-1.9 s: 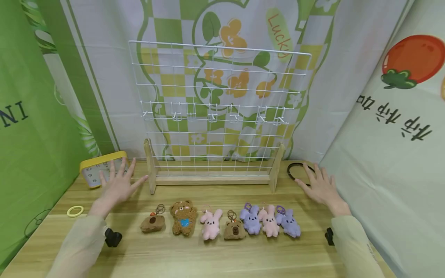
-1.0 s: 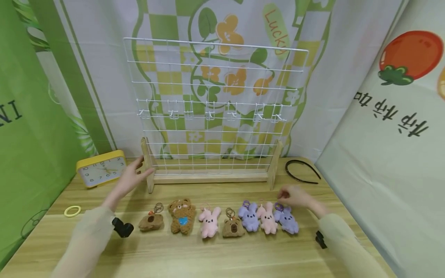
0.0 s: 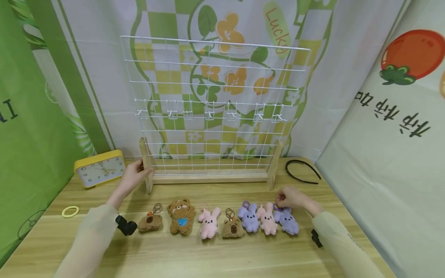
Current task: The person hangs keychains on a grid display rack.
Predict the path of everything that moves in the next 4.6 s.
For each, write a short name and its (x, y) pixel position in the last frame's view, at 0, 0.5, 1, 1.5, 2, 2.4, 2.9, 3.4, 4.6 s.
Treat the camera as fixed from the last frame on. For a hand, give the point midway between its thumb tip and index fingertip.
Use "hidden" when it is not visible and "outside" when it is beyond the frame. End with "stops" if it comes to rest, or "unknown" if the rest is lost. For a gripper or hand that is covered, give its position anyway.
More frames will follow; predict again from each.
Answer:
purple bunny keychain: (287, 222) (287, 221) (287, 221) (288, 222) (290, 207) (290, 180) (281, 152) (276, 140) (273, 139)
right hand: (280, 203) (281, 202) (283, 204) (288, 199) (297, 188) (301, 163) (294, 131) (287, 119) (287, 122)

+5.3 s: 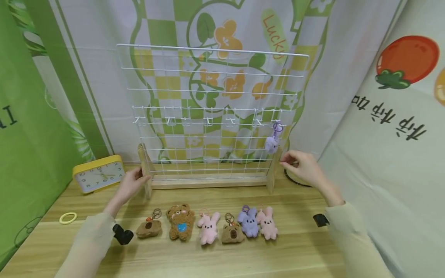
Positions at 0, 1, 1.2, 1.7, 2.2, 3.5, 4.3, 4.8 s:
pink bunny keychain: (267, 224) (267, 224) (267, 224) (267, 224) (267, 224) (265, 183) (257, 148) (255, 148)
right hand: (283, 163) (265, 203) (266, 203) (268, 202) (269, 204) (276, 165) (269, 121) (266, 121)

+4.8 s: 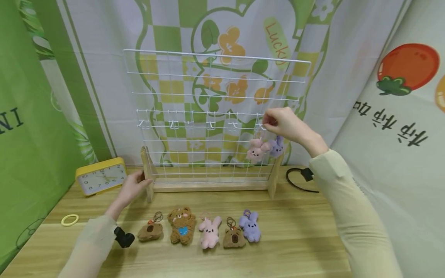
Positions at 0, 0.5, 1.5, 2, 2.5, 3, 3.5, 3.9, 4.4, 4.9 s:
purple bunny keychain: (251, 228) (251, 228) (250, 227) (251, 227) (251, 227) (251, 227) (250, 224) (249, 193) (237, 156) (235, 148)
right hand: (268, 125) (271, 131) (250, 209) (253, 210) (252, 211) (254, 206) (254, 200) (253, 175) (245, 135) (240, 125)

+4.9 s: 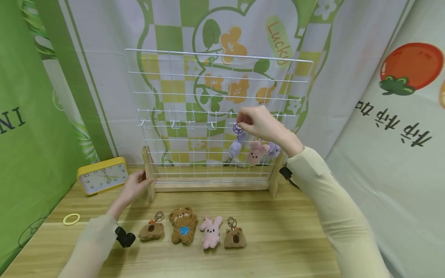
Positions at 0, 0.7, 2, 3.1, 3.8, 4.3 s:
brown capybara keychain: (235, 239) (235, 239) (235, 239) (234, 238) (234, 239) (226, 204)
right hand: (242, 125) (242, 127) (234, 216) (238, 220) (238, 210) (233, 183)

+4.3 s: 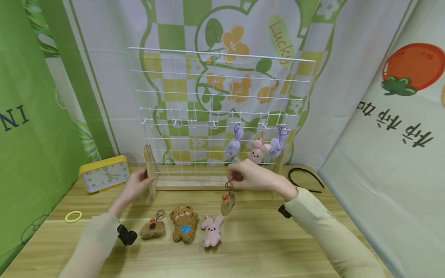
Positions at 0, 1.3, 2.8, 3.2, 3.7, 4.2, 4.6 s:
brown capybara keychain: (227, 203) (216, 146) stops
pink bunny keychain: (212, 232) (212, 232) (212, 232) (211, 232) (212, 232) (209, 218) (200, 186)
right hand: (235, 182) (220, 121) (213, 207) (213, 208) (212, 205) (211, 193) (206, 158)

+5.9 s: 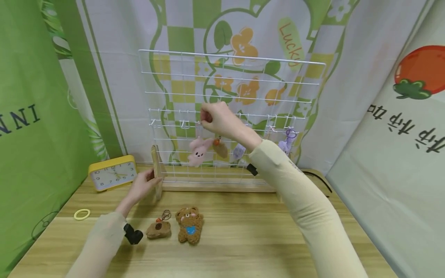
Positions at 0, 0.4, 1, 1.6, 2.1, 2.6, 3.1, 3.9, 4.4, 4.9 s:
brown teddy bear keychain with blue heart: (190, 225) (190, 225) (190, 225) (190, 225) (190, 226) (190, 226) (187, 203) (183, 151) (183, 155) (181, 154)
right hand: (208, 122) (201, 159) (189, 203) (190, 206) (192, 205) (190, 198) (191, 180) (189, 122) (190, 124) (188, 132)

